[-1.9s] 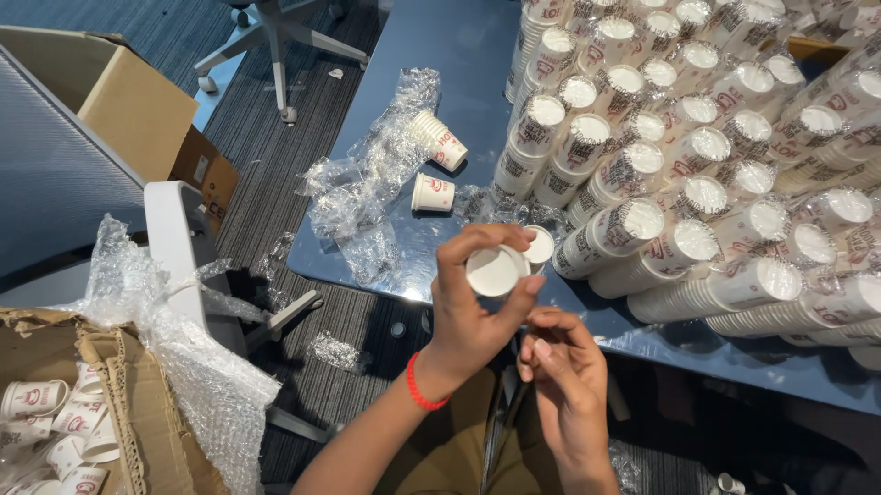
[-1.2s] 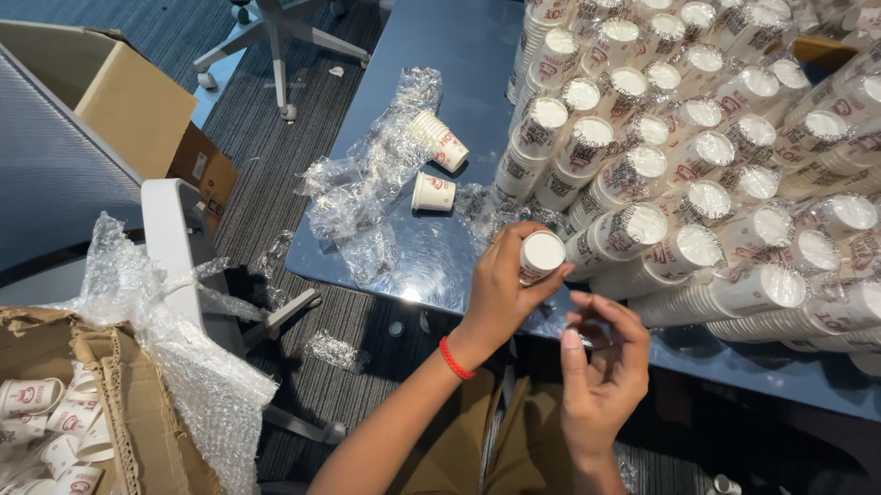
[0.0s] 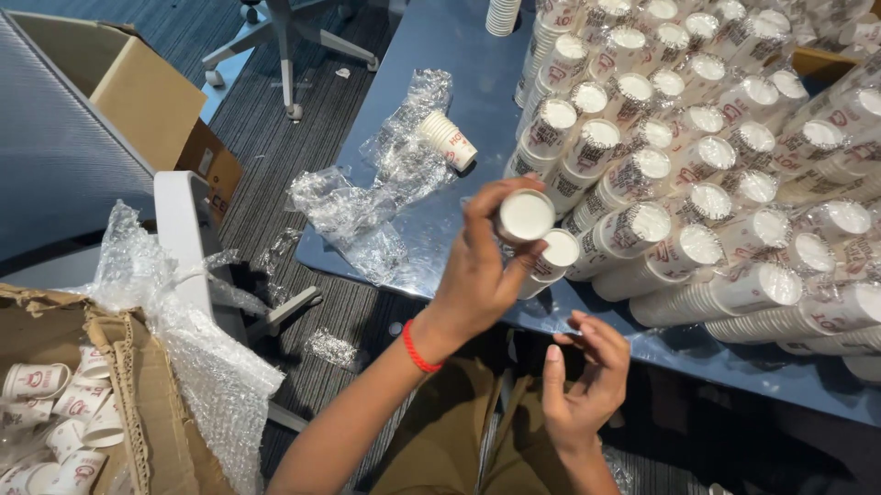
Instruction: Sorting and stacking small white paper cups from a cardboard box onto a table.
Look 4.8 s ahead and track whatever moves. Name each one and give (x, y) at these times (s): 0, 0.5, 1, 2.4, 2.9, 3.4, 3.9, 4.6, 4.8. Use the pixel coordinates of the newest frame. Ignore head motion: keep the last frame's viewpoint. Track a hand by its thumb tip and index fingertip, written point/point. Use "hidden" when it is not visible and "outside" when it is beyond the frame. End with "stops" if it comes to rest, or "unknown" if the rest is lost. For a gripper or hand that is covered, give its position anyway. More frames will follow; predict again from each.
white paper cup: (524, 219) (559, 254) (565, 256) (561, 260) (561, 260) (561, 260) (561, 260) hidden hidden
short stack of paper cups: (447, 140) (447, 140) (447, 140) (447, 140) (469, 150) (488, 308) (466, 373) (492, 365) (498, 362)
white paper cup: hidden hidden hidden hidden hidden hidden (624, 308) (565, 245) (565, 245)
white paper cup: hidden hidden hidden hidden hidden hidden hidden (508, 343) (584, 307)
left hand: (538, 234)/(505, 181) (567, 282)/(540, 215) (579, 293)/(554, 222) (387, 184)/(364, 160) (450, 161)/(487, 141) (480, 316)/(497, 263) (473, 364)/(476, 342) (485, 338)/(504, 333) (483, 340)/(500, 329)
right hand: (553, 344)/(582, 325) (537, 279)/(565, 243) (544, 265)/(579, 253) (581, 321)/(615, 327) (581, 322)/(604, 324) (561, 341)/(585, 308) (612, 321)/(660, 280) (494, 376)/(512, 331) (557, 332)/(592, 300)

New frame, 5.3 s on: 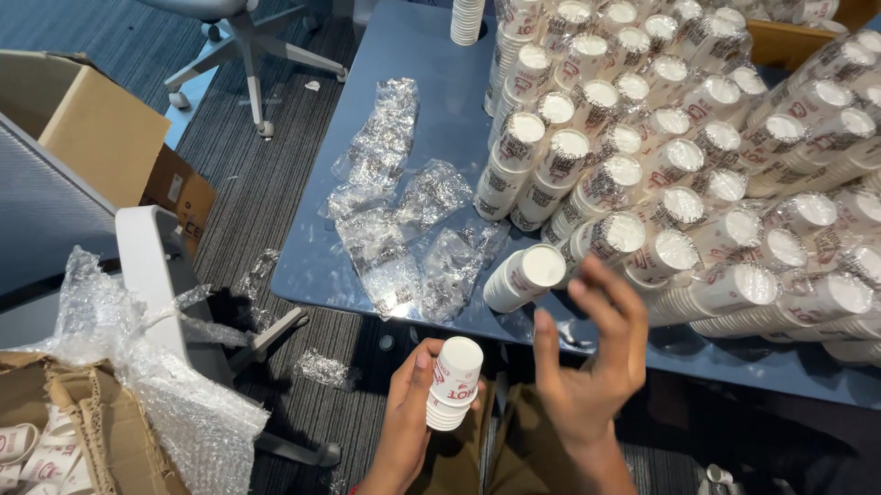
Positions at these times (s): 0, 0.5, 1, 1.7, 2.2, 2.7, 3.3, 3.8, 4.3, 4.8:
short stack of paper cups: (453, 384) (468, 411) (404, 313) (430, 147) stops
white paper cup: (458, 367) (544, 349) (538, 259) (528, 262) (528, 262) (528, 262) (528, 262) (528, 262) hidden hidden
clear plastic sleeve: (434, 193) (434, 193) (434, 193) (434, 193) (411, 200) (526, 432) (517, 449) (565, 444) (617, 258) (579, 262)
left hand: (422, 347)/(463, 358) (467, 403)/(480, 367) (418, 323)/(405, 285) (430, 193)/(408, 157) (385, 197)/(387, 197) (489, 424)/(496, 412) (503, 425)/(496, 404) (479, 408)/(471, 387) (498, 252)/(516, 216) (492, 294)/(505, 260)
right hand: (532, 309)/(563, 281) (548, 371)/(573, 350) (519, 282)/(545, 254) (586, 396)/(606, 387) (578, 401)/(591, 393) (542, 415)/(579, 351) (518, 408)/(515, 399) (528, 428)/(542, 392) (575, 271)/(599, 236) (547, 299)/(551, 291)

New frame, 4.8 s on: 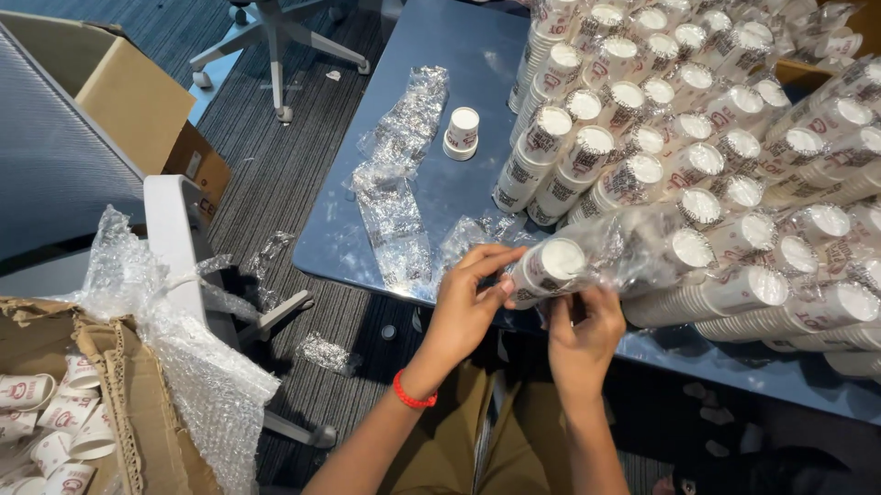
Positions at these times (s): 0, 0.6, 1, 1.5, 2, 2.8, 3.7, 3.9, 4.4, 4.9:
tall stack of paper cups: (542, 272) (552, 301) (515, 323) (515, 324) (524, 330) (506, 311) (556, 317) (557, 286) (557, 283) (509, 292)
clear plastic sleeve: (599, 257) (569, 289) (509, 299) (510, 306) (524, 319) (506, 318) (565, 304) (564, 286) (556, 283) (509, 292)
left hand: (511, 282)/(526, 250) (528, 351)/(517, 300) (514, 364)/(503, 372) (510, 363)/(516, 372) (513, 385)/(498, 380) (472, 367)/(457, 377) (555, 313)/(551, 291) (578, 325)/(568, 266) (552, 319)/(569, 284) (525, 323)/(511, 305)
right hand: (562, 293)/(567, 286) (551, 338)/(552, 322) (505, 407)/(531, 362) (522, 397)/(548, 363) (533, 383)/(557, 375) (512, 403)/(516, 408) (559, 339)/(572, 311) (579, 328)/(581, 302) (569, 328)/(570, 306) (564, 337)/(603, 312)

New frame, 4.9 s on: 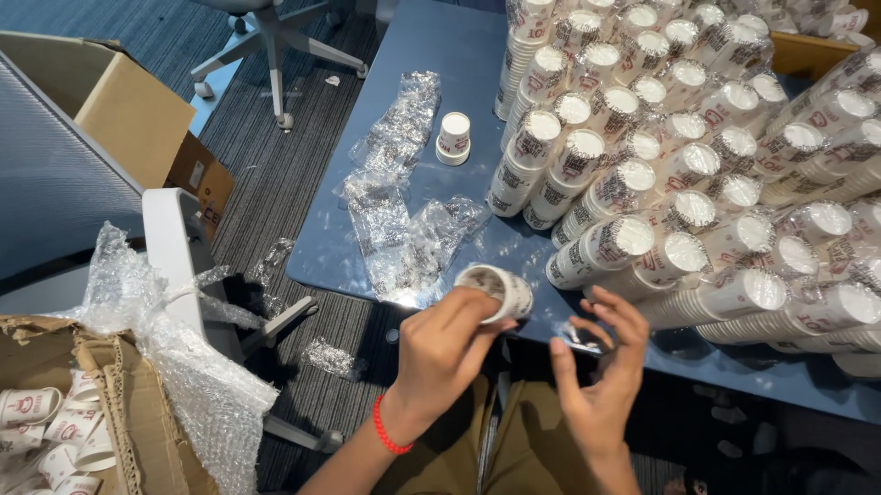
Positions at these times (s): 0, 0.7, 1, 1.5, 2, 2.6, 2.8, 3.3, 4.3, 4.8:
short stack of paper cups: (453, 139) (453, 139) (453, 139) (453, 139) (453, 139) (453, 139) (453, 139) (453, 139) (453, 134) (503, 264)
tall stack of paper cups: (496, 294) (532, 278) (528, 204) (534, 212) stops
clear plastic sleeve: (496, 294) (532, 278) (528, 204) (534, 212) stops
small metal stapler: (584, 341) (364, 328) (266, 322) hidden hidden hidden hidden hidden hidden hidden
left hand: (513, 325)/(498, 307) (382, 317)/(352, 295) (286, 332)/(256, 322) (343, 310)/(325, 298) (460, 261)/(442, 218) (451, 222)/(440, 184) (447, 222)/(438, 185) (452, 215)/(443, 179) (462, 151)/(456, 110) (502, 295)/(519, 247)
right hand: (556, 337)/(593, 311) (526, 302)/(579, 282) (508, 235)/(534, 175) (471, 309)/(464, 292) (483, 307)/(480, 299) (535, 294)/(514, 296) (534, 296)/(514, 297) (531, 295)/(511, 298) (524, 298)/(510, 301) (537, 284)/(571, 248)

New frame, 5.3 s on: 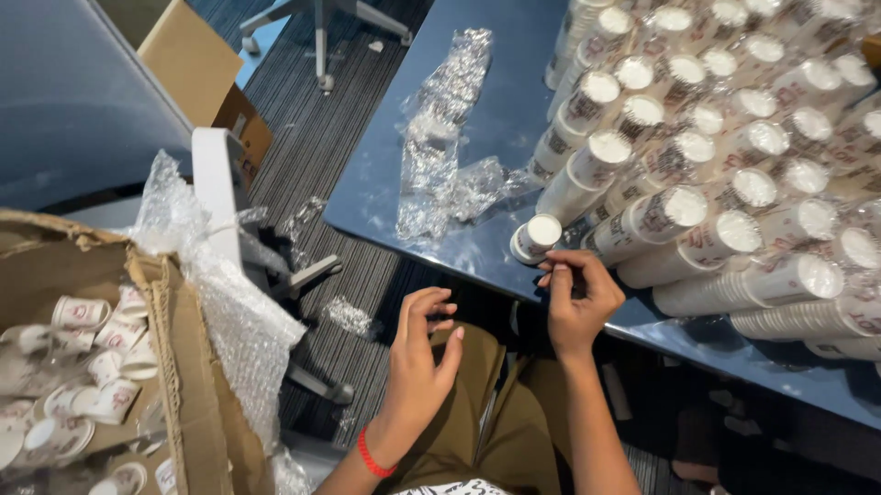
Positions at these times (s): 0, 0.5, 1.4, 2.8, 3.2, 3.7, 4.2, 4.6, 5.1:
handful of white paper cups: hidden hidden hidden outside outside (367, 370) (469, 364) stops
white paper cup: hidden hidden hidden hidden (96, 457) (512, 320) (538, 260) (529, 276) (529, 276)
white paper cup: hidden hidden hidden hidden hidden (400, 351) (504, 354) (505, 358) (502, 364)
white paper cup: hidden hidden hidden hidden hidden (341, 328) (453, 319) stops
white paper cup: hidden hidden hidden hidden hidden (352, 371) (456, 362) (457, 365) (454, 370)
left hand: (457, 333)/(444, 295) (125, 461)/(97, 438) (82, 337)/(41, 340) outside/(83, 458) outside/(70, 478) (317, 340)/(355, 311) (431, 325)/(471, 304) (432, 327)/(474, 308) (431, 331)/(471, 311)
right hand: (558, 264)/(549, 262) (568, 233)/(556, 217) (140, 251)/(158, 256) outside outside (467, 344)/(506, 315) (520, 268)/(552, 241) (577, 287)/(598, 255) (585, 275)/(592, 237)

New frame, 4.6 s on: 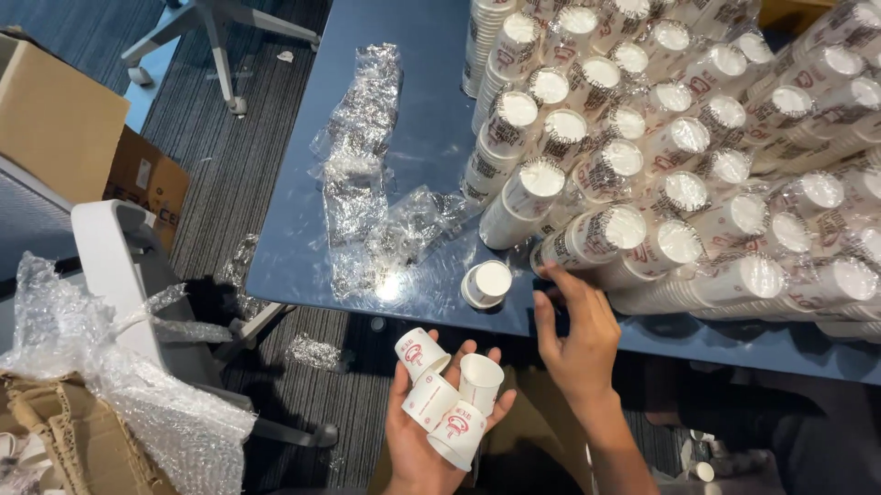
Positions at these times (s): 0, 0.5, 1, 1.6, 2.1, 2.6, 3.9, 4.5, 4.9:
handful of white paper cups: (446, 396) (445, 402) (444, 398) (442, 429) (443, 417) (459, 446) (440, 455) (435, 442) (447, 482)
white paper cup: (479, 381) (478, 387) (468, 374) (522, 294) (482, 301) (482, 295) hidden hidden hidden
white paper cup: (421, 353) (420, 358) (423, 353) (427, 377) (437, 364) (465, 386) (477, 301) (482, 293) (482, 293)
white paper cup: (431, 400) (429, 406) (436, 399) (442, 418) (442, 406) (465, 424) (445, 423) (436, 408) (461, 425)
left hand: (397, 366)/(438, 333) (397, 370)/(435, 337) (400, 361)/(439, 329) (405, 382)/(440, 361) (412, 364)/(451, 348) (448, 379)/(478, 397) (438, 394)/(461, 400) (420, 378)/(441, 395) (429, 379)/(469, 405)
right hand: (537, 294)/(553, 260) (544, 276)/(543, 237) (488, 426)/(467, 397) (533, 313)/(518, 286) (473, 322)/(475, 276) (498, 415)/(456, 381) (462, 312)/(458, 288) (468, 365)/(460, 334) (464, 456)/(442, 436)

